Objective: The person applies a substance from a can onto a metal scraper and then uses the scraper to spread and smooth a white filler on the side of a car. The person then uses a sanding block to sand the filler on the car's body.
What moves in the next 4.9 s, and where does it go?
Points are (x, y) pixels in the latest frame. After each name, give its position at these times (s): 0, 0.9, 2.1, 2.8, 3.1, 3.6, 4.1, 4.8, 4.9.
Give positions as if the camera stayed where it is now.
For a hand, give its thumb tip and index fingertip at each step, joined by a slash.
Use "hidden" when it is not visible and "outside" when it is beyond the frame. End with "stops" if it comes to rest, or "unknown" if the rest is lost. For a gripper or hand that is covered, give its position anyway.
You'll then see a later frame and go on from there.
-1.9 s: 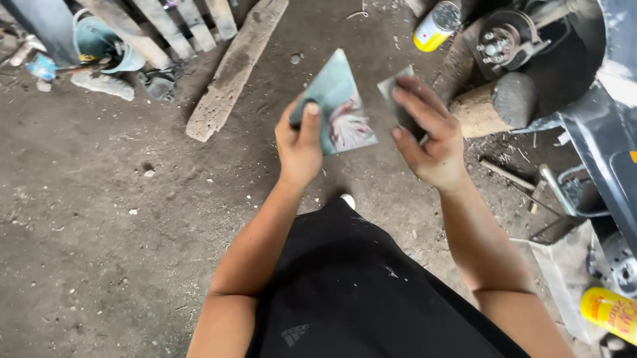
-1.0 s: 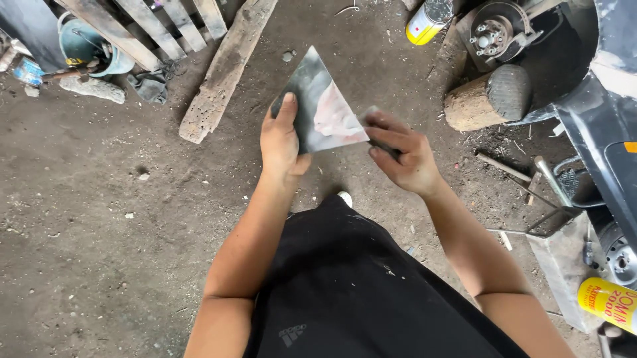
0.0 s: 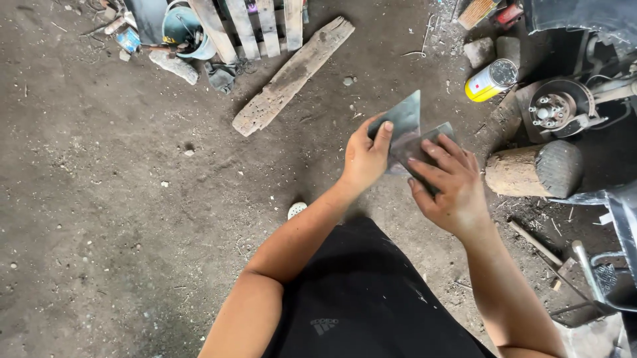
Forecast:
large metal scraper with pink filler: (398, 126) (420, 129) (401, 128) (407, 144) (400, 128) (426, 127) (394, 131) (407, 129) (405, 133)
small rectangular metal scraper: (426, 153) (428, 156) (433, 144) (445, 156) (449, 173) (425, 163) (452, 162) (435, 156) (445, 159)
left hand: (390, 124)/(389, 117) (405, 135)/(411, 117) (387, 125)/(388, 116) (395, 124)/(398, 119) (377, 115)/(388, 112) (411, 136)/(418, 118) (375, 114)/(385, 113) (399, 127)/(402, 120) (395, 127)/(398, 119)
right hand: (417, 179)/(418, 158) (410, 190)/(403, 171) (415, 182)/(416, 155) (430, 185)/(434, 156) (437, 189)/(437, 163) (415, 195)/(406, 175) (446, 183)/(443, 160) (421, 186)/(424, 164) (423, 187)/(426, 163)

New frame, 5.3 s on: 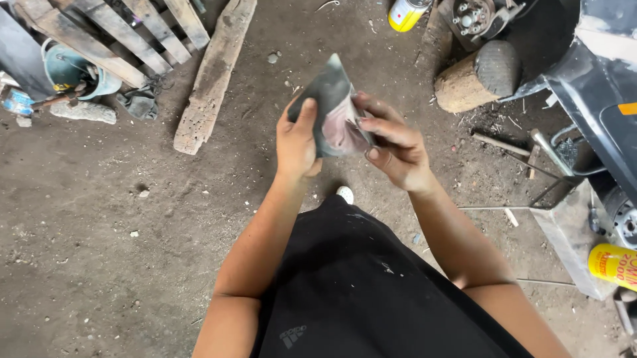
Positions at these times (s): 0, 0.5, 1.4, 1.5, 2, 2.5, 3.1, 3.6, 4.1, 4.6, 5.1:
large metal scraper with pink filler: (330, 111) (343, 96) (324, 92) (322, 93) (327, 99) (326, 109) (339, 94) (320, 101) (324, 96) (333, 106) (349, 108)
small rectangular metal scraper: (362, 123) (368, 111) (363, 121) (371, 118) (370, 111) (378, 131) (360, 143) (393, 114) (378, 117) (372, 120) (387, 106)
left hand: (312, 102)/(322, 94) (336, 116)/(334, 93) (308, 94)/(309, 83) (312, 96)/(307, 82) (311, 100)/(311, 87) (299, 98)/(307, 93) (325, 108)/(323, 88) (294, 90)/(302, 85) (312, 95)/(311, 83) (321, 104)/(321, 94) (331, 114)/(331, 101)
right hand: (367, 155)/(360, 131) (361, 149)/(351, 127) (363, 151)/(352, 127) (367, 154)/(356, 130) (363, 154)/(354, 128) (377, 151)/(368, 121) (353, 169)/(341, 152) (386, 142)/(379, 116) (368, 154)/(357, 129) (372, 157)/(362, 132) (384, 140)/(379, 110)

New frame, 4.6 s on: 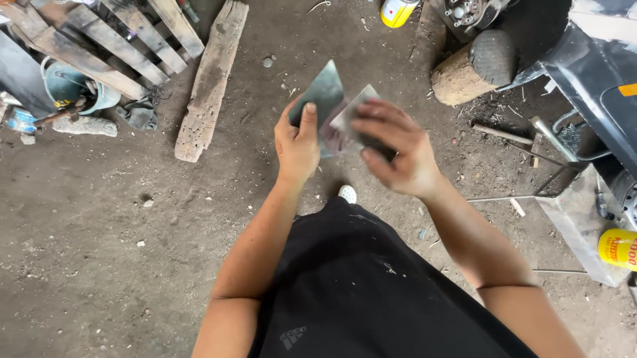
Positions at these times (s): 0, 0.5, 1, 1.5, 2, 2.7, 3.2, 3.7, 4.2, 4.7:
large metal scraper with pink filler: (323, 107) (340, 108) (320, 94) (327, 91) (317, 105) (328, 103) (325, 98) (327, 96) (329, 99) (328, 106)
small rectangular metal scraper: (361, 119) (376, 105) (363, 128) (351, 131) (380, 125) (367, 130) (366, 119) (363, 124) (362, 124) (400, 108)
left hand: (312, 106)/(311, 96) (322, 115)/(321, 102) (305, 100)/(299, 81) (318, 109)/(313, 89) (291, 100)/(299, 94) (311, 105)/(303, 89) (306, 96)/(310, 87) (316, 105)/(316, 95) (317, 105)/(317, 94) (300, 100)/(310, 87)
right hand: (365, 156)/(352, 131) (375, 139)/(368, 109) (363, 172)/(350, 152) (348, 167)/(335, 149) (382, 151)/(371, 126) (367, 173)/(355, 155) (368, 153)/(355, 128) (362, 163)/(354, 139) (361, 167)/(352, 139) (392, 140)/(388, 106)

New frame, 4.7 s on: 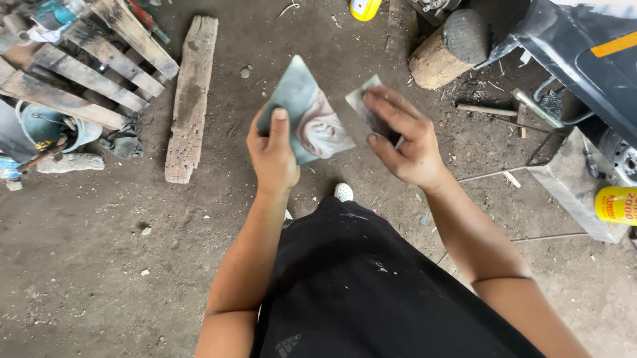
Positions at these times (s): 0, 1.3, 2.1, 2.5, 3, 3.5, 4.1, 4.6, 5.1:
large metal scraper with pink filler: (305, 115) (299, 107) (317, 116) (317, 123) (274, 110) (288, 124) (296, 104) (303, 114) (362, 81)
small rectangular metal scraper: (373, 108) (346, 130) (340, 135) (352, 141) (326, 151) (349, 132) (345, 135) (344, 120) (396, 101)
left hand: (275, 114)/(283, 100) (283, 116)/(278, 100) (311, 132)/(308, 112) (298, 114)/(300, 105) (256, 123)/(253, 102) (255, 120)/(266, 113) (280, 117)/(274, 96) (283, 109)/(286, 99) (353, 84)/(351, 74)
right hand: (371, 141)/(361, 108) (349, 174)/(333, 155) (344, 172)/(325, 154) (358, 177)/(346, 158) (334, 178)/(316, 163) (355, 162)/(340, 141) (347, 175)/(331, 162) (352, 152)/(337, 129) (398, 131)/(389, 108)

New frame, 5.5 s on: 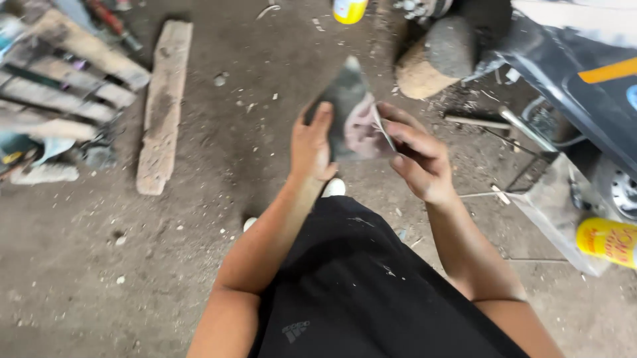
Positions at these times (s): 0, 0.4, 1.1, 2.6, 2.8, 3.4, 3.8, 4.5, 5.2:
large metal scraper with pink filler: (350, 115) (451, 54) outside outside outside outside outside outside outside
small rectangular metal scraper: (386, 129) (475, 59) outside outside outside outside outside outside outside
left hand: (331, 104)/(340, 94) (442, 73)/(445, 48) outside outside outside outside outside outside outside
right hand: (395, 161)/(388, 129) (468, 97)/(466, 62) outside outside outside outside outside outside (484, 24)/(479, 14)

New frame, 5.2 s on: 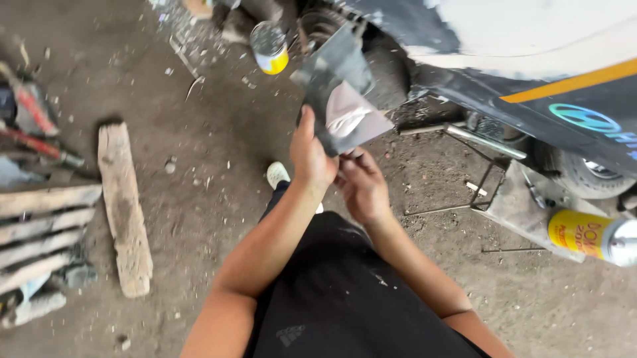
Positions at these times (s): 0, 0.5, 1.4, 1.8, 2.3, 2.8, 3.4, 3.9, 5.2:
large metal scraper with pink filler: (342, 112) (331, 133) (139, 253) outside outside outside outside outside (176, 216)
small rectangular metal scraper: (338, 64) (331, 92) (90, 250) outside outside outside outside outside hidden
left hand: (303, 108)/(320, 98) (296, 135)/(318, 126) (127, 280)/(130, 260) outside outside outside outside outside unknown
right hand: (348, 163)/(345, 149) (330, 178)/(334, 158) (186, 274)/(165, 262) (178, 340)/(167, 342) (251, 346)/(249, 348) outside outside outside (197, 185)/(165, 200)

